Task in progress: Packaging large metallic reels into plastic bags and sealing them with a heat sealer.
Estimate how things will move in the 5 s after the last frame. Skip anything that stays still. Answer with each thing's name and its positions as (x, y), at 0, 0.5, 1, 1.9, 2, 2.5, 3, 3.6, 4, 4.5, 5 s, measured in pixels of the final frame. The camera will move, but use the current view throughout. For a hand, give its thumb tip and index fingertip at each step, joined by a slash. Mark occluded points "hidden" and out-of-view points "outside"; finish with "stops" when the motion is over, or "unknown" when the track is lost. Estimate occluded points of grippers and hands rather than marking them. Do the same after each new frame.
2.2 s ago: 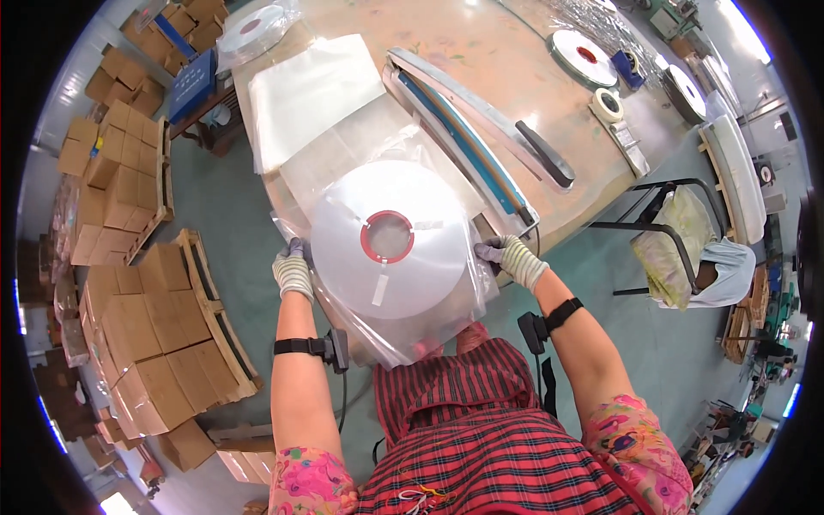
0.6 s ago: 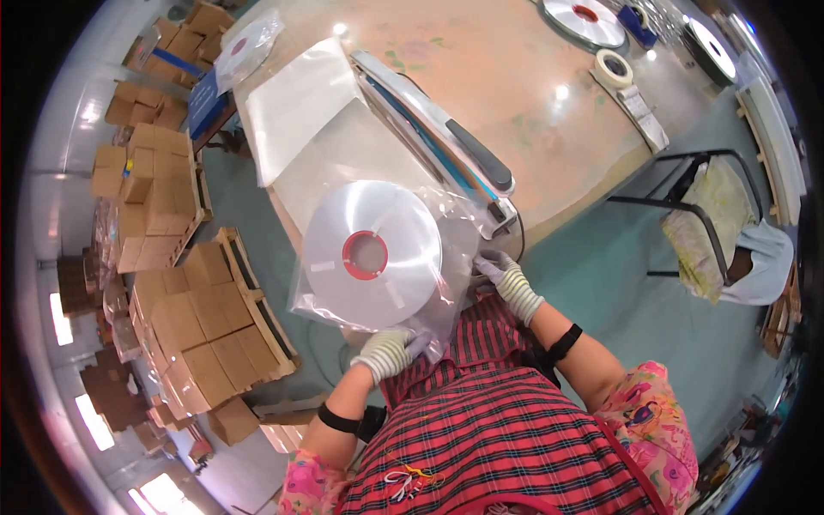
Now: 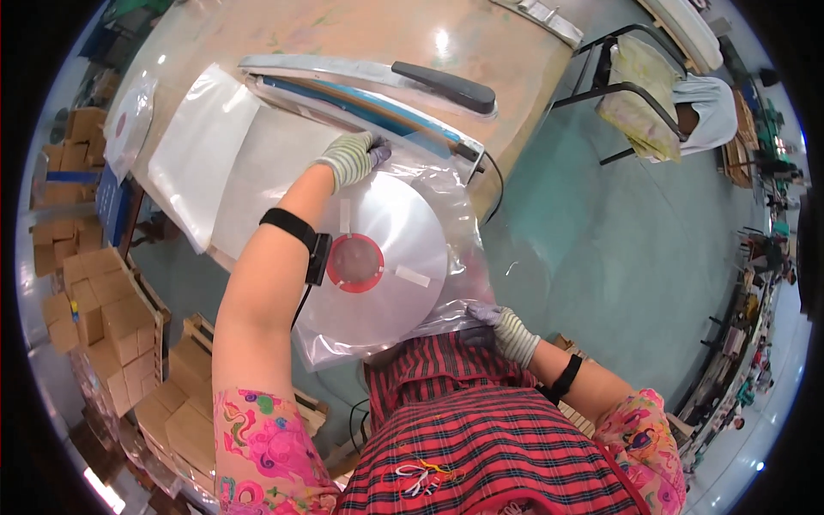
silver reel in clear plastic bag: (360, 263) (339, 242) (313, 223) (331, 198) (328, 195) (319, 185) (290, 187) stops
heat sealer with black handle: (367, 109) (367, 109) (367, 109) (367, 109) (367, 109) (367, 109) (379, 116) (367, 115) (367, 115) (352, 118) (348, 96)
left hand: (387, 152)/(379, 147) (276, 163)/(274, 166) (268, 133)/(265, 139) (276, 88)/(260, 79) (274, 85)/(263, 79) (335, 52)/(333, 41) (404, 97)/(395, 104) (410, 102)/(398, 108) (411, 100)/(400, 107) (390, 102)/(375, 82) (344, 406)/(324, 407)
right hand: (472, 306)/(463, 309) (440, 173)/(440, 182) (420, 185)/(417, 189) (435, 163)/(434, 169) (434, 157)/(432, 162) (429, 151)/(424, 166) (424, 107)/(439, 104) (424, 113)/(436, 129) (426, 112)/(438, 126) (414, 108)/(427, 123) (497, 134)/(483, 133)

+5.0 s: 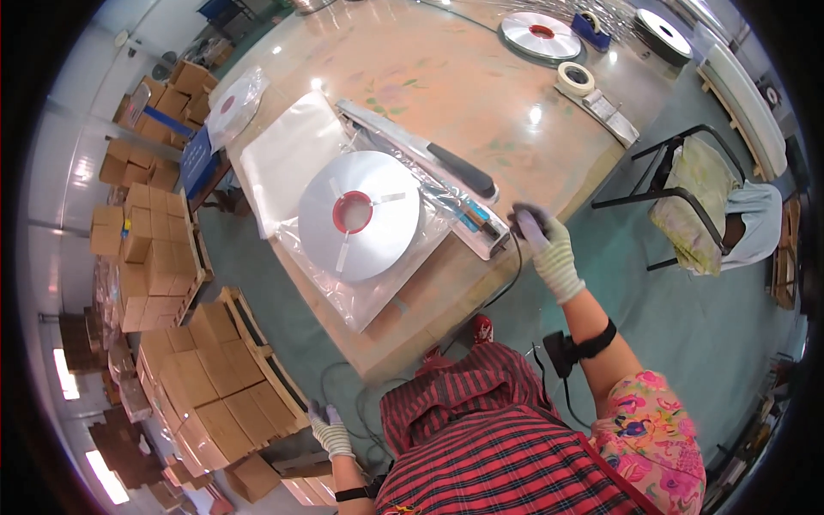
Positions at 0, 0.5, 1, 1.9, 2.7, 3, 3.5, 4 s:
silver reel in clear plastic bag: (355, 214) (368, 206) (387, 210) (257, 214) (240, 100) (244, 105) (257, 105) (251, 106)
left hand: (329, 401)/(313, 395) (304, 272)/(303, 269) (354, 223)/(360, 224) (260, 194)/(268, 200) (228, 117)/(231, 115) (223, 126)/(228, 130) (238, 114)/(250, 122) (243, 112)/(253, 122)
right hand: (518, 218)/(511, 215) (470, 195)/(475, 194) (516, 194)/(514, 195) (339, 232)/(339, 221) (295, 82)/(286, 89) (297, 89)/(308, 101) (288, 108)/(296, 102) (284, 98)/(293, 100)

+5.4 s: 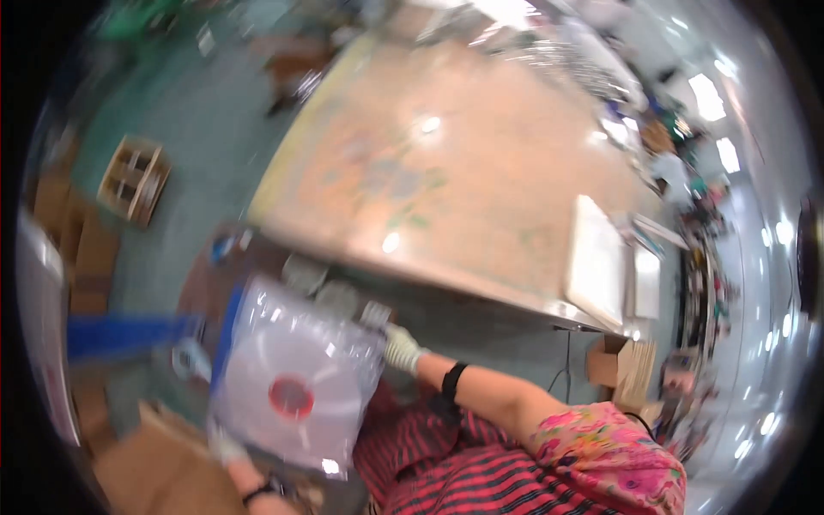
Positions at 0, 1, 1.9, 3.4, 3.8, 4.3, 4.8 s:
silver reel in clear plastic bag: (292, 393) (302, 376) stops
empty clear plastic bag: (596, 261) (597, 264) (584, 265) (643, 298) (640, 298) (666, 284) (666, 284)
left hand: (203, 423)/(210, 411) (609, 283)/(601, 277) (589, 285)/(581, 285) (637, 302)/(637, 299) (635, 291)/(631, 287) (681, 259)/(674, 251) (667, 232)/(659, 226)
right hand: (374, 338)/(371, 330) (514, 473)/(520, 472) (594, 429)/(589, 430) (655, 326)/(651, 326) (667, 304)/(663, 304) (672, 262)/(669, 262) (663, 215)/(660, 213)

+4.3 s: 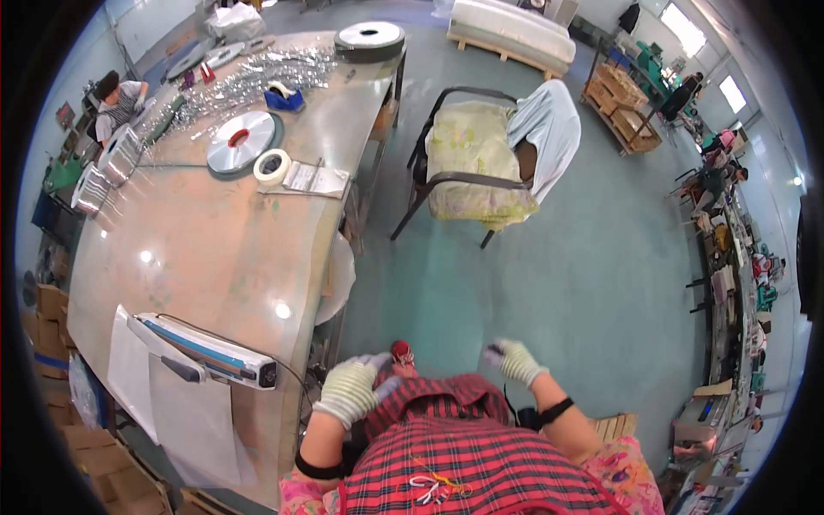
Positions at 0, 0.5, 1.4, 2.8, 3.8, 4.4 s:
stack of silver reels with green core: (369, 40) (369, 40) (369, 40) (361, 42) (354, 34) (349, 32)
left hand: (394, 380)/(377, 354) (377, 297)/(359, 286) (345, 162)/(337, 166) (359, 57)/(356, 75) (352, 59)/(353, 79) (347, 52)/(348, 74)
right hand: (485, 355)/(489, 350) (472, 231)/(476, 227) (424, 99)/(428, 100) (367, 25)/(372, 37) (375, 23)/(376, 39) (398, 33)/(396, 45)

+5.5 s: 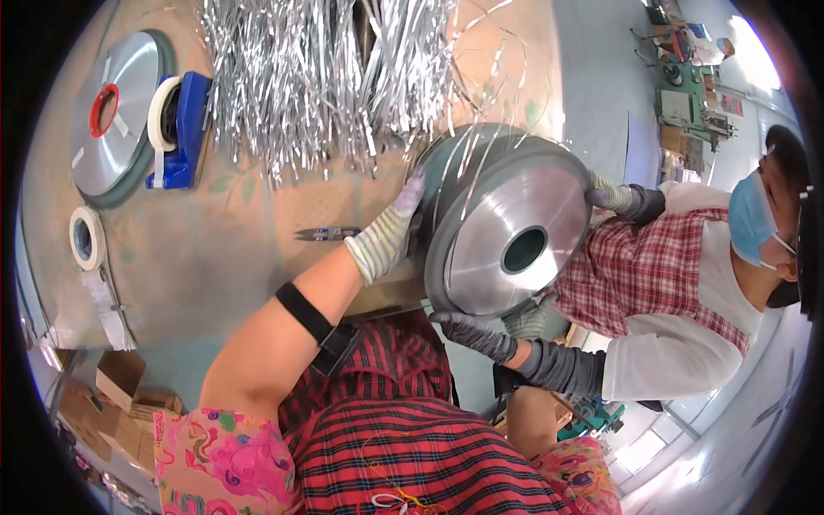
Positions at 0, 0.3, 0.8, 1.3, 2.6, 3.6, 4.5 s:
stack of silver reels with green core: (512, 238) (519, 237) (535, 249) (559, 237) (546, 79) stops
silver reel with red core: (107, 111) (107, 111) (107, 111) (107, 111) (97, 125) (91, 107) hidden
left hand: (421, 159)/(453, 188) (428, 158)/(460, 198) (441, 146)/(464, 193) (474, 158)/(470, 179) (65, 316)/(70, 303) (69, 154)/(95, 157) unknown
right hand: (447, 319)/(437, 304) (446, 317)/(430, 306) (450, 326)/(436, 312) (495, 319)/(484, 306) (128, 196)/(103, 133) (95, 189)/(89, 128) (73, 178)/(72, 97)

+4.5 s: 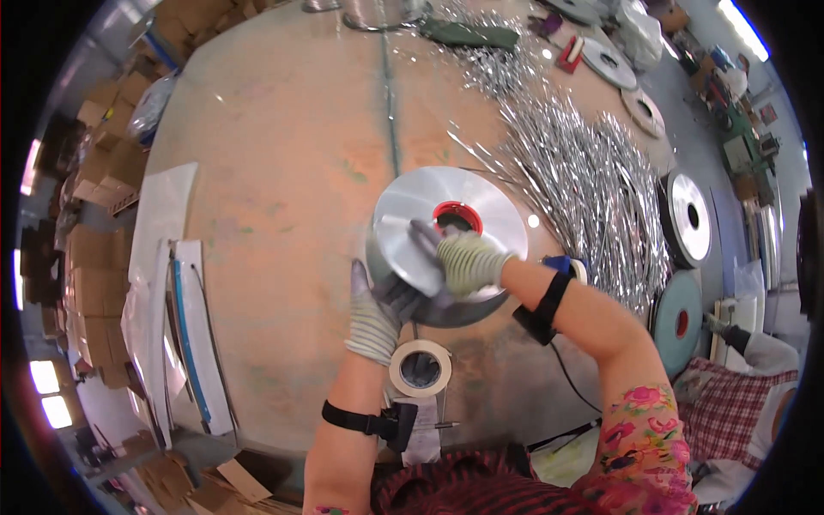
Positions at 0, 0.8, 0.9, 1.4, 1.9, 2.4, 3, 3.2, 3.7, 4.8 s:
silver reel with red core: (453, 228) (265, 490) (259, 490) (252, 500) (248, 499) (276, 442) (240, 474) (240, 474) hidden hidden
silver reel with red core: hidden (273, 475) (268, 475) (262, 481) (261, 473) (263, 502) (253, 499) (264, 486) (291, 413) (325, 428)
left hand: (349, 258)/(399, 271) (237, 460)/(285, 443) (237, 462)/(283, 447) (252, 494)/(281, 466) (260, 487)/(280, 462) outside/(247, 495) (211, 511)/(228, 485) (206, 478)/(243, 460) (261, 458)/(290, 448) (289, 458)/(322, 449)
right hand: (442, 298)/(421, 222) outside/(263, 453) outside/(263, 457) (277, 514)/(267, 452) (278, 504)/(268, 453) (310, 470)/(283, 432) outside/(267, 475) outside/(269, 505) (316, 462)/(279, 432) (336, 477)/(299, 444)

